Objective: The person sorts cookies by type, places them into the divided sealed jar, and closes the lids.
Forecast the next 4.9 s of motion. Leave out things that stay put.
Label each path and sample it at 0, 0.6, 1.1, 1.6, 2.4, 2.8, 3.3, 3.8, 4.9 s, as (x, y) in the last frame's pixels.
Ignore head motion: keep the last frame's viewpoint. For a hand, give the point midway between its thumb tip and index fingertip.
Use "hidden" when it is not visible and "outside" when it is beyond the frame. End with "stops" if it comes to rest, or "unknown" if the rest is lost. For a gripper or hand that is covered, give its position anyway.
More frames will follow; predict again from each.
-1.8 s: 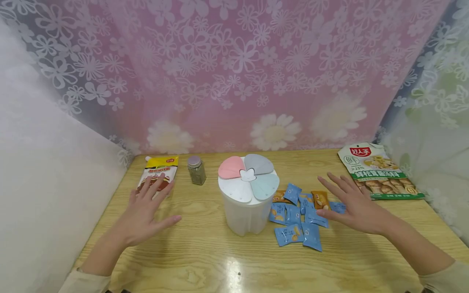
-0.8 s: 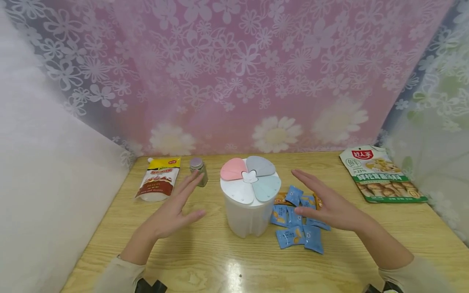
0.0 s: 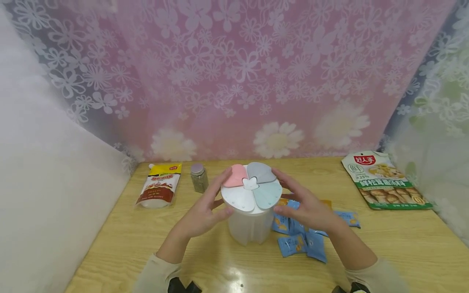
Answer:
left hand: (239, 188) (234, 182) (246, 195) (244, 186) (243, 177) (240, 175) stops
right hand: (278, 188) (278, 194) (273, 193) (277, 191) (282, 189) (286, 187) (291, 194) (297, 192) (300, 202)

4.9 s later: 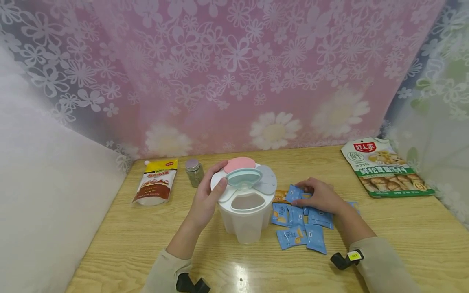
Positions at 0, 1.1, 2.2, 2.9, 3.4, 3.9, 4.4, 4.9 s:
small blue cookie packet: (295, 195) (294, 185) (299, 178) (253, 186) (251, 198) hidden hidden hidden
right hand: (298, 194) (299, 179) (308, 169) (268, 181) (262, 191) (267, 191) (284, 191) (303, 211)

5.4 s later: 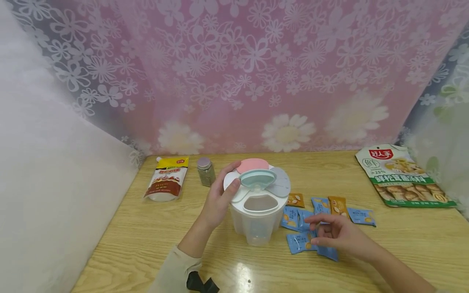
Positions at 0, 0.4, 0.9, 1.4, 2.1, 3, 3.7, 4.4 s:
small blue cookie packet: (301, 242) (301, 242) (301, 242) (302, 239) (303, 227) (306, 214) (282, 200) (264, 193)
right hand: (314, 230) (310, 236) (306, 239) (310, 236) (314, 227) (322, 213) (299, 203) (281, 197)

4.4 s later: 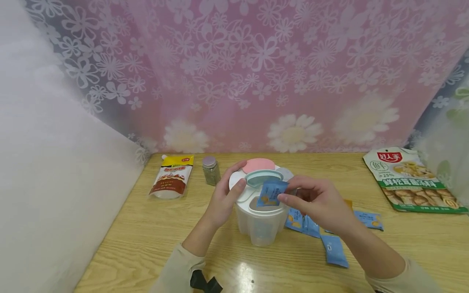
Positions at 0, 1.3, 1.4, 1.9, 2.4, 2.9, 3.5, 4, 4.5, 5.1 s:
small blue cookie packet: (273, 194) (263, 204) (263, 204) (263, 208) (265, 202) hidden hidden hidden hidden hidden
right hand: (288, 198) (280, 204) (281, 203) (274, 211) (281, 202) (291, 199) (312, 190) (306, 198) (300, 210) (297, 216)

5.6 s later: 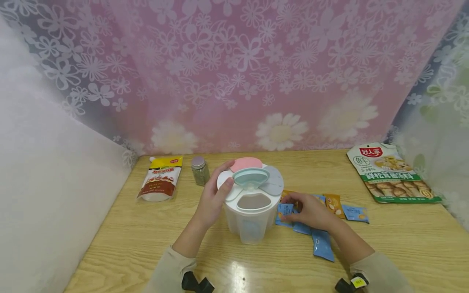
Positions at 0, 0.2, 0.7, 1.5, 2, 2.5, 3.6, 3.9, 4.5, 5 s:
small blue cookie packet: (285, 214) (287, 214) (291, 209) (299, 205) (303, 199) (293, 194) (256, 197) hidden hidden hidden
right hand: (286, 212) (286, 206) (292, 197) (301, 193) (308, 189) (305, 182) (266, 190) (271, 188) (289, 187) (301, 202)

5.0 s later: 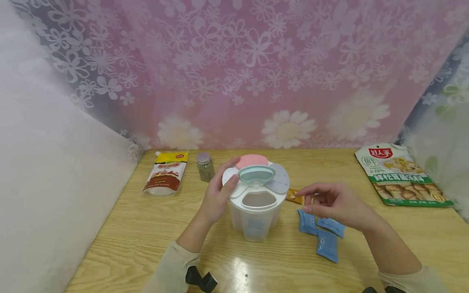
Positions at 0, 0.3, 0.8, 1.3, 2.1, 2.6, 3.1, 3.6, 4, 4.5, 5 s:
small blue cookie packet: (307, 221) (307, 221) (307, 221) (309, 221) (307, 215) (306, 209) (308, 196) (309, 186) (293, 177) (261, 200) hidden
right hand: (307, 202) (309, 206) (311, 211) (310, 218) (306, 209) (304, 200) (311, 191) (315, 184) (301, 178) (273, 194) (281, 192)

